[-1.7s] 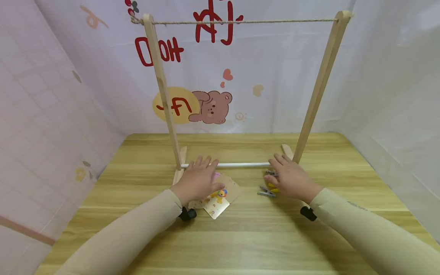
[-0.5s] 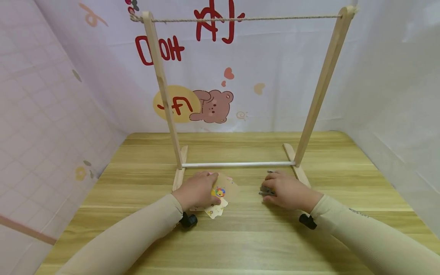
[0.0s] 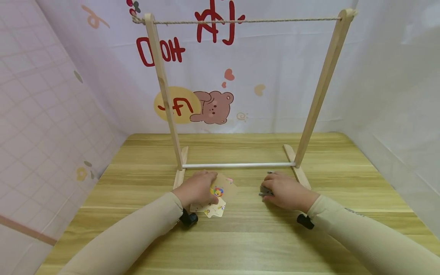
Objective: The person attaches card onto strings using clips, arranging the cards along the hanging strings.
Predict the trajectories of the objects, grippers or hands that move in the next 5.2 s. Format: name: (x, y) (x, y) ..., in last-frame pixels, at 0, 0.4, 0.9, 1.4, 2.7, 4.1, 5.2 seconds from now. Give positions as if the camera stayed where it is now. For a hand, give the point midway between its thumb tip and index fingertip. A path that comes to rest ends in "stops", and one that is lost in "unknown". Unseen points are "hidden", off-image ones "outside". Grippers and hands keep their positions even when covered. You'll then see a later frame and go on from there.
tan and yellow lion card: (219, 192) (219, 192) (221, 191) (220, 191) (216, 189) (215, 174) (211, 158)
gray clothespin: (265, 192) (263, 192) (263, 193) (262, 192) (260, 184) (255, 170) (247, 156)
left hand: (218, 189) (220, 188) (221, 189) (221, 185) (220, 179) (215, 164) (209, 150)
right hand: (264, 197) (262, 197) (262, 197) (261, 196) (257, 187) (253, 175) (248, 157)

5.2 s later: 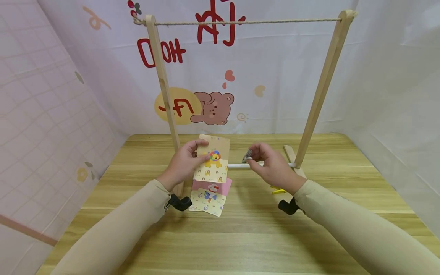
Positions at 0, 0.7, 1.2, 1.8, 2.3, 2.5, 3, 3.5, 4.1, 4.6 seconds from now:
tan and yellow lion card: (212, 159) (209, 151) (207, 143) (205, 131) (205, 119) (204, 116) (203, 109) (201, 99) (201, 85) (197, 71)
gray clothespin: (247, 157) (243, 147) (242, 139) (240, 130) (240, 123) (240, 119) (235, 108) (231, 88) (222, 61) (210, 32)
left hand: (210, 150) (206, 143) (204, 135) (201, 124) (200, 112) (199, 108) (197, 101) (194, 90) (194, 74) (191, 61)
right hand: (248, 157) (245, 148) (246, 140) (245, 130) (246, 123) (245, 120) (242, 108) (238, 88) (226, 59) (214, 31)

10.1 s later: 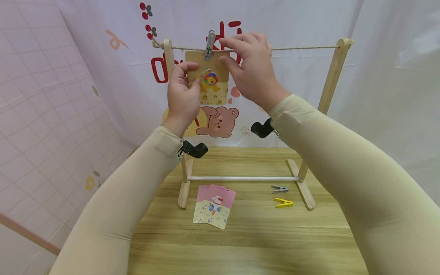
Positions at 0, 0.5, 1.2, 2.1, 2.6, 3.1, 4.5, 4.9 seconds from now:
left hand: (199, 71) (199, 73) (202, 87) (220, 126) (225, 146) (226, 163) (223, 193) (224, 203)
right hand: (219, 48) (228, 63) (237, 85) (258, 131) (263, 149) (267, 163) (275, 195) (276, 202)

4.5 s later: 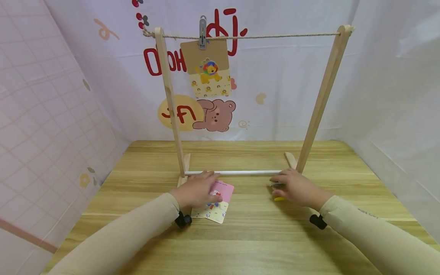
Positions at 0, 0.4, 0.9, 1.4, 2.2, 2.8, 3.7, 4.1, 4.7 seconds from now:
pink and cream rabbit card: (217, 202) (217, 202) (217, 202) (218, 204) (218, 205) (219, 202) (220, 197) (220, 195) (221, 192)
left hand: (221, 188) (222, 197) (222, 201) (222, 200) (221, 198) (222, 195) (222, 191) (223, 190) (224, 187)
right hand: (273, 189) (274, 196) (277, 201) (279, 200) (276, 201) stops

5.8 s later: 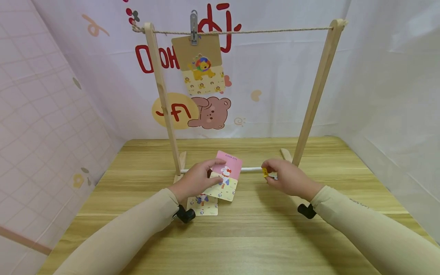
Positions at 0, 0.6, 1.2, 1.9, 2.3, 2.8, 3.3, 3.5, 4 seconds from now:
pink and cream rabbit card: (224, 176) (226, 172) (228, 163) (232, 150) (235, 143) (237, 126) (239, 110) (239, 104) (240, 88)
yellow clothespin: (266, 173) (262, 166) (260, 159) (261, 144) (262, 134) (264, 114) (266, 96) (267, 87) (268, 62)
left hand: (225, 172) (225, 168) (227, 161) (232, 148) (234, 139) (234, 122) (235, 107) (235, 100) (236, 85)
right hand: (266, 176) (264, 169) (264, 161) (267, 147) (269, 137) (272, 116) (275, 97) (275, 88) (275, 61)

